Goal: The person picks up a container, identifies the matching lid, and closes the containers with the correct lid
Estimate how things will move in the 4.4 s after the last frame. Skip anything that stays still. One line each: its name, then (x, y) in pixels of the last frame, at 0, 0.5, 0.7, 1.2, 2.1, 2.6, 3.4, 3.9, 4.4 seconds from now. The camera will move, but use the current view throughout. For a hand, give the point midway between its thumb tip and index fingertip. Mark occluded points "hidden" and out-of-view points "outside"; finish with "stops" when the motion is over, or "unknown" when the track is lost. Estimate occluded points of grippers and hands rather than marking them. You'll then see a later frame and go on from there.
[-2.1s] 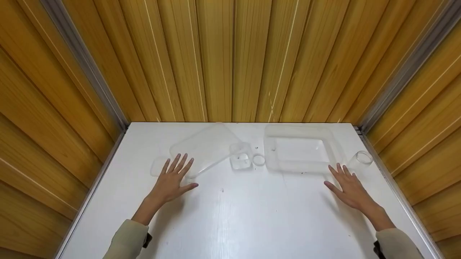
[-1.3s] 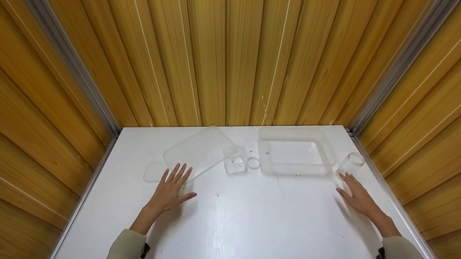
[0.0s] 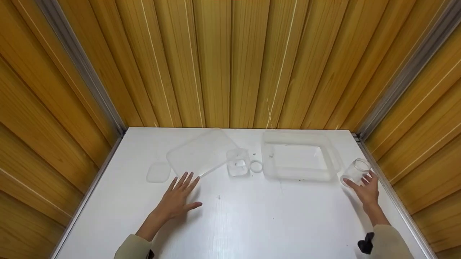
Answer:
clear round jar: (356, 173) (355, 173) (356, 175) (341, 187) (269, 196) stops
small round clear lid: (256, 166) (256, 166) (256, 166) (256, 166) (256, 166) (256, 166) (256, 166) (256, 166) (247, 178)
left hand: (203, 193) (203, 192) (202, 192) (203, 192) (204, 195) (227, 189) (261, 177) (258, 181) (248, 187)
right hand: (362, 178) (360, 176) (360, 178) (345, 188) (272, 197) (270, 199) stops

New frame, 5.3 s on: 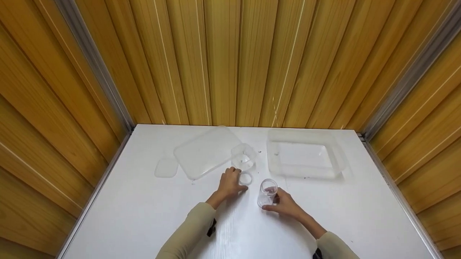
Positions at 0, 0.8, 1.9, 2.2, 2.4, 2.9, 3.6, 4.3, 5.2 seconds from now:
small round clear lid: (246, 178) (240, 181) (259, 184) stops
left hand: (248, 182) (245, 184) (263, 187) (266, 187) (267, 189) stops

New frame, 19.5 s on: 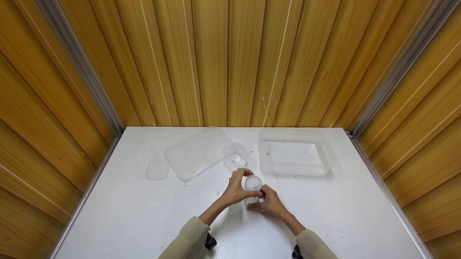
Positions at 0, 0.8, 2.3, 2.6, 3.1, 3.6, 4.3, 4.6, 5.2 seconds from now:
clear round jar: (252, 192) (252, 192) (251, 188) (252, 189) (251, 190) (253, 192) (255, 195) (260, 200) (285, 197)
small round clear lid: (254, 183) (253, 183) (251, 180) (252, 180) (253, 181) (255, 184) (256, 187) (262, 191) (289, 190)
left hand: (260, 187) (259, 186) (258, 185) (258, 185) (259, 186) (260, 189) (259, 192) (263, 195) (247, 190)
right hand: (255, 201) (254, 201) (253, 197) (253, 197) (252, 197) (254, 199) (256, 203) (262, 205) (287, 204)

